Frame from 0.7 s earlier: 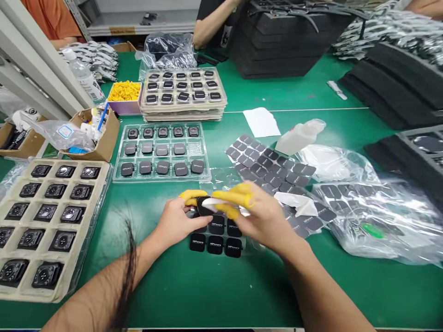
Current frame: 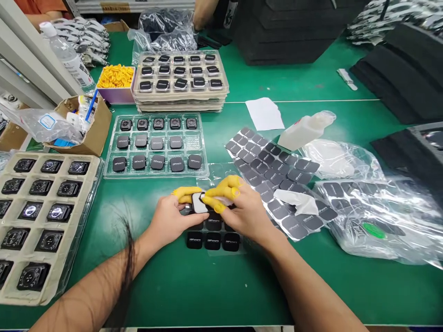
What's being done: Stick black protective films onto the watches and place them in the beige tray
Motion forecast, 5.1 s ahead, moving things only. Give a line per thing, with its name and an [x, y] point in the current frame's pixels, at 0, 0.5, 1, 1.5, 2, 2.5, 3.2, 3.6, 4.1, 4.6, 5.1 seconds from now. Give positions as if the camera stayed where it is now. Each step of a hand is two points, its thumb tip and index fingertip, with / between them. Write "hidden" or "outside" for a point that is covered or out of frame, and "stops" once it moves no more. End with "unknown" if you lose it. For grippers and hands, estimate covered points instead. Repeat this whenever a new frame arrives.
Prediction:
clear sheet of black films: [213, 227] [216, 219] [221, 220] [217, 216] [218, 222] [216, 221] [213, 227] [213, 226] [213, 228] [212, 227] [206, 222]
small white wiping cloth: [201, 203] [225, 176] stops
black square smartwatch body: [200, 203] [200, 206] [199, 209] [199, 207] [199, 205] [200, 202] [206, 210] [206, 209] [205, 207] [205, 208] [191, 140]
black protective film: hidden hidden hidden hidden [225, 197] [218, 201] [206, 208] [206, 209] [205, 206] [205, 208] [191, 140]
right hand: [204, 201]/[200, 202] [228, 195]/[225, 177] [228, 187]/[225, 178] [228, 196]/[227, 177] [227, 188]/[224, 184] [260, 195]/[260, 188] [206, 204]/[208, 200] [205, 203]/[208, 200] [200, 207]/[207, 187] [202, 203]/[203, 195] [188, 127]/[191, 126]

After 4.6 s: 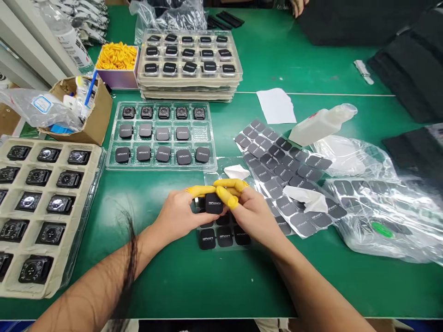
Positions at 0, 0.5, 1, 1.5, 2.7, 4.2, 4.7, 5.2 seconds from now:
clear sheet of black films: [223, 223] [217, 218] [216, 219] [221, 227] [223, 225] [236, 215] [222, 223] [222, 225]
small white wiping cloth: [236, 172] [236, 172] [236, 172] [236, 172] [227, 193] [240, 166] stops
black square smartwatch body: [214, 203] [200, 132] stops
black square smartwatch body: [199, 113] [199, 113] [199, 116] [212, 201] [213, 200] [206, 188] [218, 203] [218, 205]
black protective film: [214, 203] [200, 132] stops
black protective film: hidden hidden hidden hidden hidden [266, 200] [223, 202] [220, 204]
left hand: [220, 215]/[216, 193] [217, 215]/[214, 192] [213, 210]/[213, 190] [215, 214]/[212, 188] [216, 214]/[215, 191] [216, 203]/[206, 178] [216, 213]/[216, 191] [216, 215]/[218, 191]
right hand: [214, 198]/[213, 190] [197, 116]/[200, 117] [194, 124]/[201, 117] [210, 197]/[207, 194] [217, 200]/[213, 199] [270, 194]/[265, 197] [226, 200]/[225, 196] [225, 201]/[223, 195]

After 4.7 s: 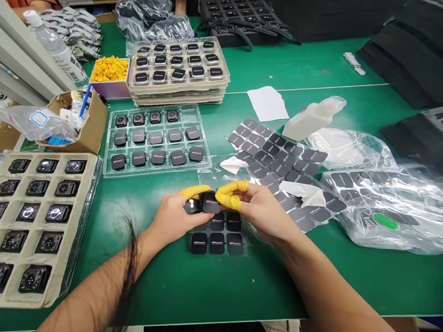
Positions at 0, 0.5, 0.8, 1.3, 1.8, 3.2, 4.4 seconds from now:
black square smartwatch body: [210, 203] [211, 205] [210, 204] [210, 202] [216, 181] [187, 113] [187, 113]
black square smartwatch body: [172, 116] [172, 116] [172, 116] [172, 116] [172, 116] [204, 193] [205, 201]
black protective film: [211, 201] [210, 204] [210, 203] [210, 202] [216, 181] [187, 113] [187, 113]
left hand: [210, 213]/[210, 191] [210, 215]/[211, 191] [210, 215]/[211, 191] [212, 216]/[210, 193] [212, 213]/[208, 203] [213, 215]/[205, 187] [212, 217]/[206, 200]
right hand: [216, 199]/[217, 196] [215, 200]/[215, 195] [214, 202]/[215, 195] [209, 200]/[214, 182] [207, 167]/[208, 170] [204, 202]/[207, 195] [231, 162]/[230, 161]

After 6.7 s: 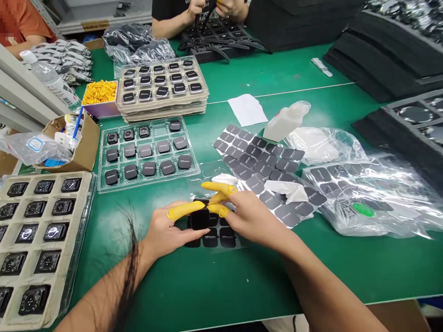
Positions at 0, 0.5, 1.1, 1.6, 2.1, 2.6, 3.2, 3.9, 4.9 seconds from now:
clear sheet of black films: [210, 227] [216, 230] [214, 237] [210, 226] stops
black square smartwatch body: [200, 218] [204, 221] [205, 227] [201, 213] [200, 214] [200, 214] [201, 214] [201, 213] [195, 207]
black protective film: hidden hidden [203, 199] [200, 213] [198, 214] [198, 214] [199, 213] [200, 212] [195, 207]
left hand: [206, 229]/[202, 207] [206, 233]/[209, 216] [211, 242]/[209, 213] [204, 224]/[201, 201] [205, 226]/[202, 200] [206, 226]/[203, 200] [205, 226]/[202, 202] [205, 226]/[202, 203] [202, 222]/[200, 199]
right hand: [220, 205]/[200, 189] [214, 200]/[207, 200] [213, 190]/[209, 191] [204, 207]/[207, 205] [201, 211]/[204, 204] [202, 209]/[205, 205] [201, 208]/[204, 204] [202, 207]/[204, 204] [199, 207]/[199, 184]

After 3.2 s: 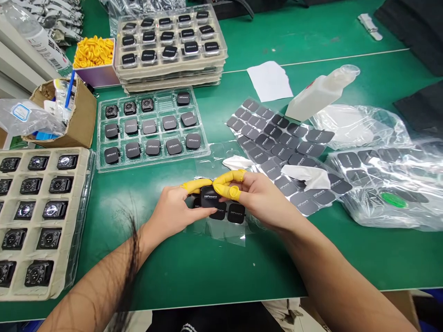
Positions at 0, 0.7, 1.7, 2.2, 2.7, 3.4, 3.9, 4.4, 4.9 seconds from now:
clear sheet of black films: [220, 212] [220, 212] [217, 212] [212, 203] [215, 211] [219, 221] [221, 220] [216, 204] [217, 212]
black square smartwatch body: [210, 197] [210, 197] [205, 190] [166, 103] [165, 103] stops
black square smartwatch body: [147, 104] [147, 104] [147, 104] [147, 104] [145, 108] [204, 192] [207, 193] [202, 186] [202, 190]
black protective film: [210, 196] [210, 196] [205, 190] [166, 103] [165, 103] stops
right hand: [215, 190]/[216, 187] [214, 190]/[215, 187] [210, 190]/[210, 164] [167, 99]/[165, 98] [143, 116]/[145, 105] [203, 204]/[202, 195] [214, 195]/[206, 196] [254, 174]/[256, 166] [235, 163]/[234, 157]

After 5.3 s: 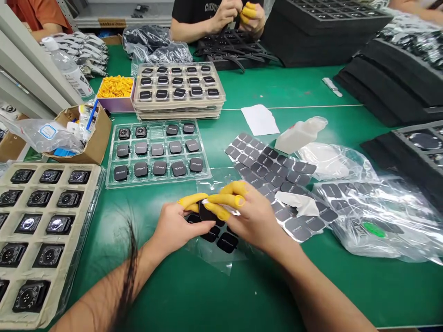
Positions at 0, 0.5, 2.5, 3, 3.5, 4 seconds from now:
clear sheet of black films: [215, 235] [215, 232] [226, 217] [217, 234] stops
small white wiping cloth: [216, 205] [225, 201] [228, 169] stops
black protective film: hidden hidden [230, 200] [213, 211] stops
right hand: [212, 210]/[207, 209] [215, 206]/[212, 207] [236, 193]/[236, 193] [217, 210]/[219, 204] [214, 209]/[215, 205] [213, 209]/[214, 204]

